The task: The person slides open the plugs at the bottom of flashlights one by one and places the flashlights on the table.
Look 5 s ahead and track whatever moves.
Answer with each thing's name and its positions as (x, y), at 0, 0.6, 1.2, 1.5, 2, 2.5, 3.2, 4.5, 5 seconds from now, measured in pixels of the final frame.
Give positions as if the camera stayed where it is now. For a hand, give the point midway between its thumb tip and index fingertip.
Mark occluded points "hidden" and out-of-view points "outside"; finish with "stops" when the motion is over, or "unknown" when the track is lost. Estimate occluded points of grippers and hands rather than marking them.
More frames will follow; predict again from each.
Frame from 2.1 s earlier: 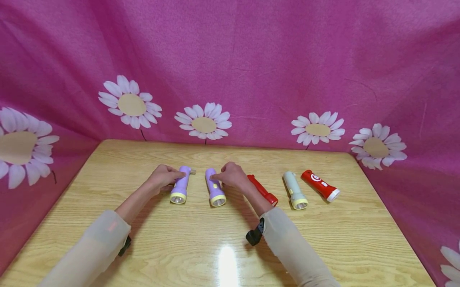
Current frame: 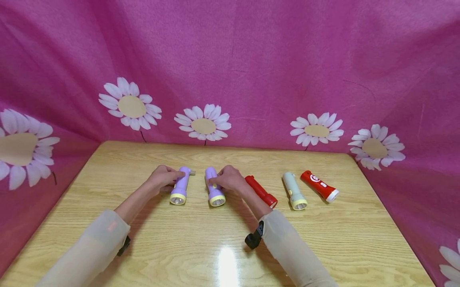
purple flashlight with yellow rim: (214, 187) (211, 184) (210, 182) (209, 181) (208, 180) (207, 181) (207, 179) stops
left hand: (188, 174) (185, 172) (188, 168) (193, 167) (201, 166) (207, 163) (208, 162) (211, 159) (213, 161)
right hand: (217, 181) (214, 179) (212, 176) stops

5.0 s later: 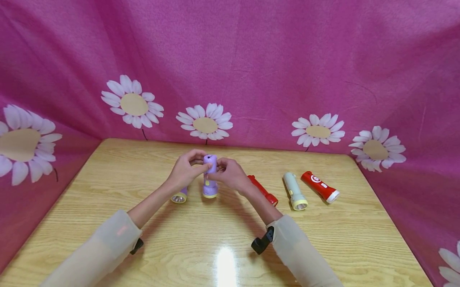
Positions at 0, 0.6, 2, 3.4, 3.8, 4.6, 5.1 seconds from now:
purple flashlight with yellow rim: (210, 175) (211, 171) (211, 166) (210, 168) stops

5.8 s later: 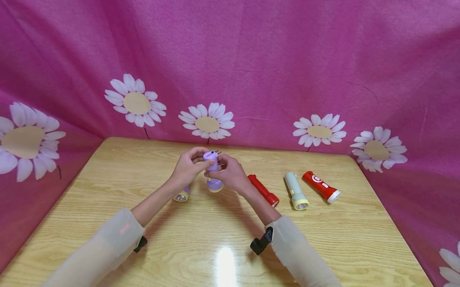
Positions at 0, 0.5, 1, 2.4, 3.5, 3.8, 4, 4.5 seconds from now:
purple flashlight with yellow rim: (213, 171) (214, 173) (215, 174) (214, 177) (213, 180) stops
left hand: (216, 156) (216, 156) (216, 156) (217, 165) (217, 170) stops

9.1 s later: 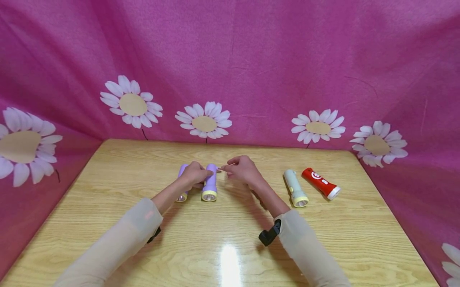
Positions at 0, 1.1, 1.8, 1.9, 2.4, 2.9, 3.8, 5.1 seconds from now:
right hand: (228, 165) (241, 161) (251, 162) (253, 163) (258, 170) (258, 179) stops

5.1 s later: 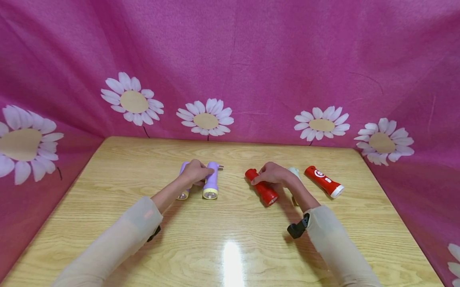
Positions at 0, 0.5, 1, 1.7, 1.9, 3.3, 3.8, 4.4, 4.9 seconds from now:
plain red flashlight: (261, 187) (259, 185) (257, 182) (253, 176) (251, 173) (243, 169) stops
left hand: (215, 171) (212, 167) (215, 161) (222, 155) (225, 155) (242, 153) stops
right hand: (260, 180) (257, 179) (254, 176) (250, 169) (249, 166) (243, 161) stops

